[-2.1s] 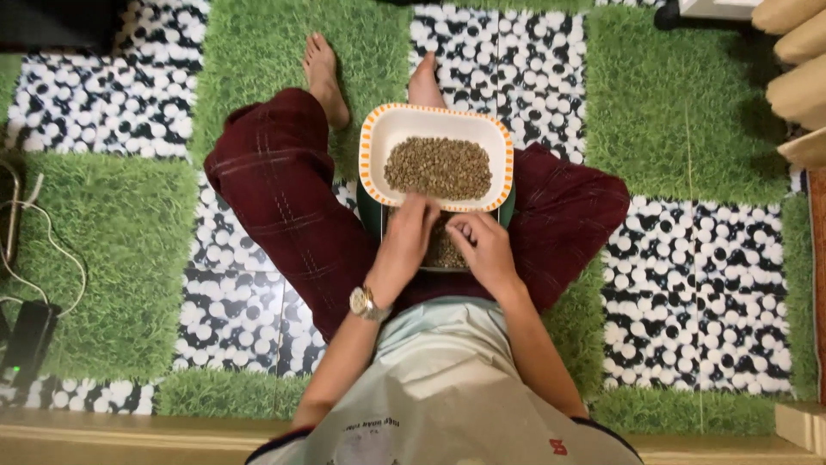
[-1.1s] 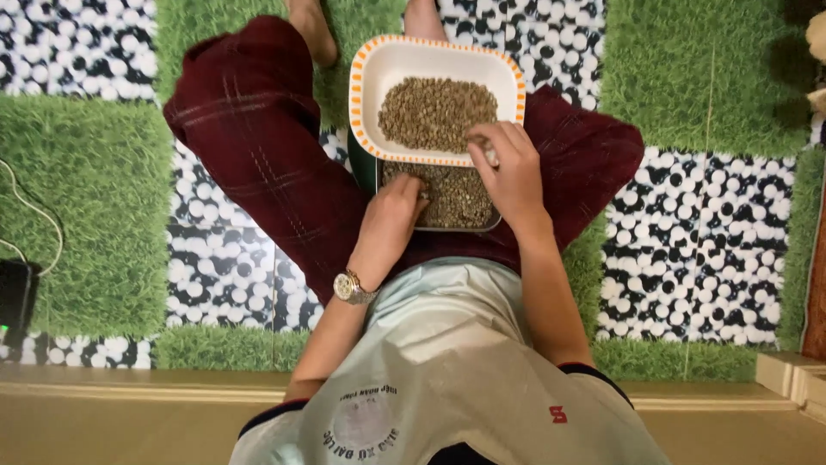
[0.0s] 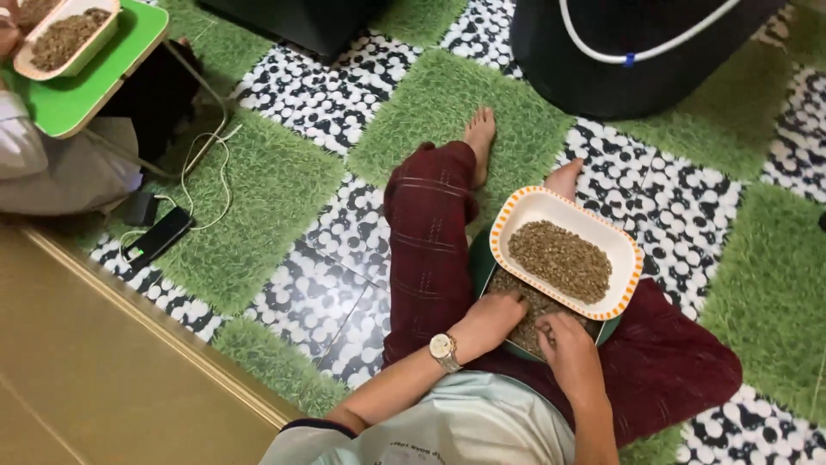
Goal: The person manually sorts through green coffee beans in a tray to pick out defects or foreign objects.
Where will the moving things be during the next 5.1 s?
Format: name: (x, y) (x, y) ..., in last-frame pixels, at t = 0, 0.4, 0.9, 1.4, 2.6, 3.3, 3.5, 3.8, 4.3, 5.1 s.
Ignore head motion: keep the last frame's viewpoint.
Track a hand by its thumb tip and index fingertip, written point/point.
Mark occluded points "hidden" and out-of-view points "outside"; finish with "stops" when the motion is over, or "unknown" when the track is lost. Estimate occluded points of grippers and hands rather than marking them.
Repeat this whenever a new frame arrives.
left hand: (511, 315)/(514, 313) (519, 324)/(516, 320) (530, 320)/(531, 314) (531, 314)/(533, 307) (521, 314)/(522, 306) (531, 316)/(538, 305) (519, 308)/(533, 304) (523, 309)/(532, 305) (534, 310)/(532, 308) (554, 304)/(551, 303)
right hand: (541, 337)/(539, 326) (578, 308)/(580, 271) (411, 85)/outside (555, 227)/(552, 211) (545, 332)/(552, 311) (545, 324)/(548, 302) (543, 323)/(539, 307) (541, 318)/(538, 310) (542, 315)/(540, 312) (574, 296)/(583, 299)

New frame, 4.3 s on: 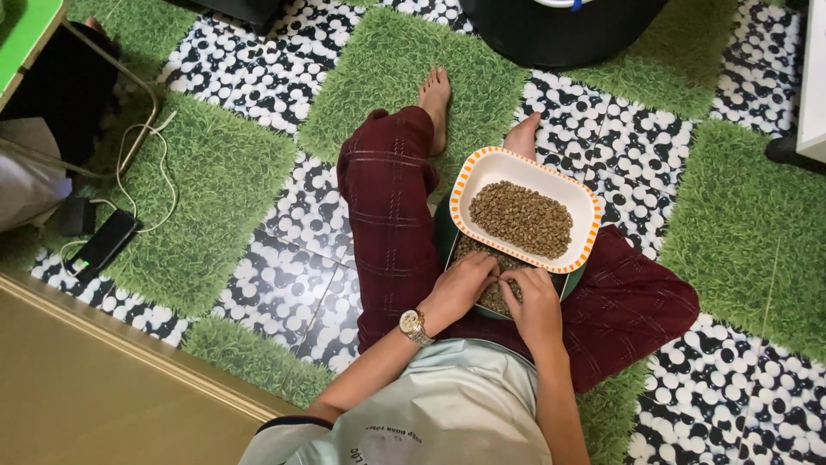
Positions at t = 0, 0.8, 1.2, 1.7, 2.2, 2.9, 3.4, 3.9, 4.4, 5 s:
left hand: (496, 278)/(493, 276) (514, 270)/(511, 270) (519, 227)/(517, 229) (500, 284)/(497, 278) stops
right hand: (505, 282)/(502, 279) (533, 259)/(542, 261) (519, 285)/(523, 281) (511, 289)/(514, 276) (509, 287)/(509, 281) (509, 287)/(510, 283) (509, 283)/(507, 278) (510, 282)/(510, 278) (509, 283)/(509, 279) (510, 288)/(511, 282)

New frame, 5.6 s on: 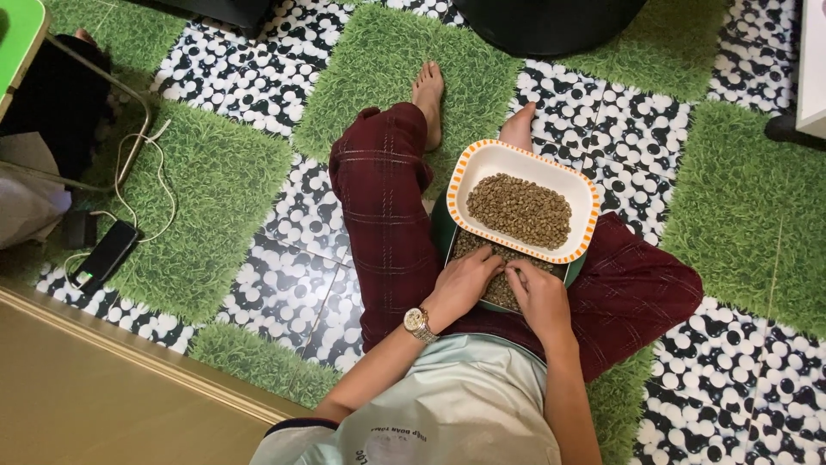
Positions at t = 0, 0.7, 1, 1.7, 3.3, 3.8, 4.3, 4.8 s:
left hand: (500, 267)/(497, 267) (518, 247)/(510, 248) (533, 228)/(516, 228) (484, 275)/(493, 263) (588, 329)/(635, 233) (580, 310)/(608, 200) (411, 138)/(403, 137) (434, 201)/(427, 202)
right hand: (514, 270)/(510, 268) (538, 247)/(541, 248) (543, 237)/(548, 232) (513, 284)/(518, 269) unknown

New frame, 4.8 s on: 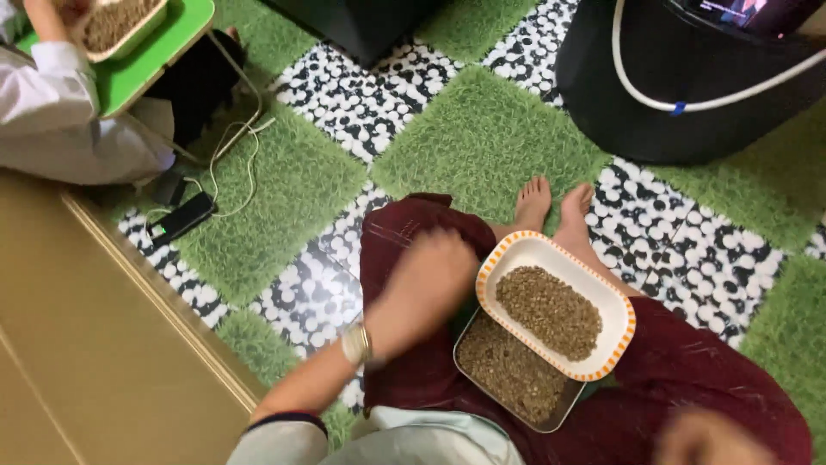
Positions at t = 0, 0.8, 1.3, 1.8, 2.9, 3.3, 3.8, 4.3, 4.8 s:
left hand: (464, 265)/(458, 263) (516, 352)/(519, 346) (513, 353)/(516, 349) (507, 350)/(516, 353) (541, 357)/(535, 340) (504, 349)/(511, 339) (498, 346)/(511, 343) (539, 311)/(546, 314) (508, 354)/(508, 343)
right hand: (681, 450)/(677, 456) (528, 372)/(526, 350) (526, 366)/(526, 355) (531, 371)/(530, 356) (538, 379)/(544, 367) (534, 375)/(537, 374) (532, 380)/(534, 374) (584, 344)/(592, 347) (527, 370)/(536, 357)

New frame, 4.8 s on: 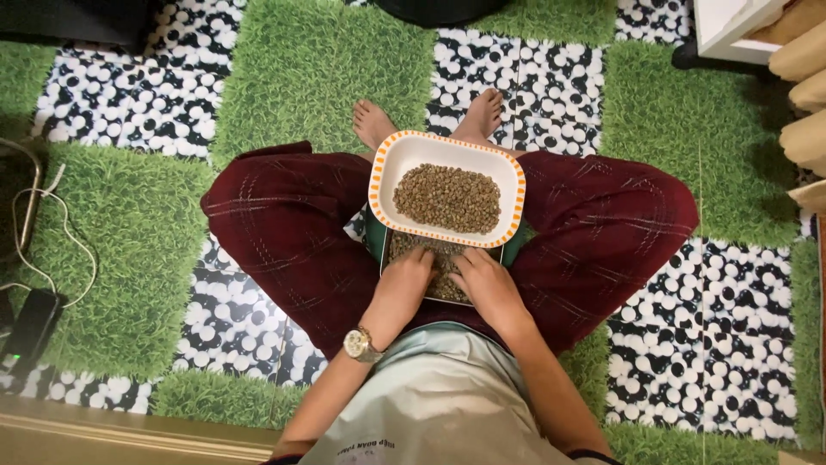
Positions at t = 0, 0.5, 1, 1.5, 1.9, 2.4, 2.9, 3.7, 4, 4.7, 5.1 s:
left hand: (433, 272)/(429, 263) (427, 269)/(429, 264) (422, 268)/(430, 264) (425, 269)/(430, 267) (422, 272)/(427, 266) (423, 264)/(425, 257) (431, 277)/(425, 266) (430, 272)/(426, 271) (452, 255)/(439, 258) (440, 283)/(431, 268) (434, 277)/(442, 267)
right hand: (453, 275)/(455, 261) (451, 273)/(453, 268) (452, 275)/(454, 269) (452, 276)/(453, 272) (452, 275)/(451, 273) (472, 235)/(477, 235) (456, 288)/(454, 271) (448, 285)/(451, 278) (472, 251)/(471, 249) (464, 295)/(467, 283) (451, 283)/(458, 275)

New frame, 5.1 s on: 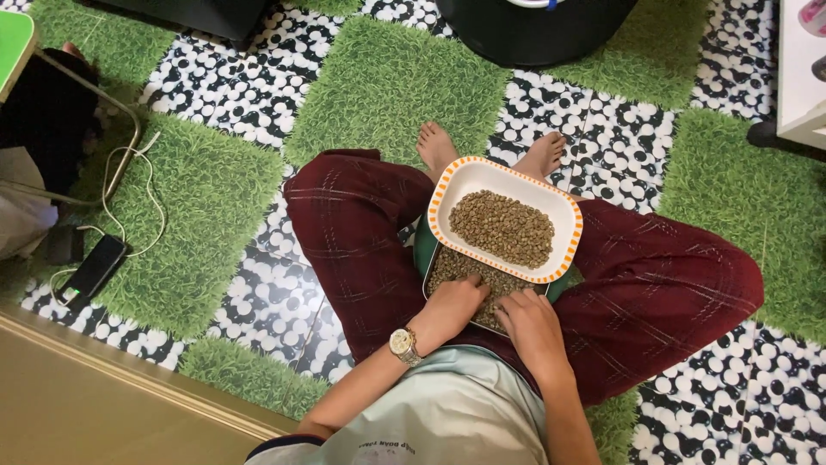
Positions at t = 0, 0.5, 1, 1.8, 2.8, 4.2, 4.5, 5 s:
left hand: (473, 303)/(482, 294) (484, 304)/(482, 295) (482, 299)/(485, 295) (488, 297)/(479, 298) (488, 293)/(489, 291) (502, 265)/(505, 240) (478, 307)/(478, 286) (480, 294)/(480, 291)
right hand: (491, 311)/(498, 306) (495, 310)/(494, 304) (501, 308)/(497, 303) (498, 301)/(494, 294) (495, 305)/(496, 297) (529, 260)/(530, 248) (497, 312)/(498, 298) (489, 303)/(493, 298)

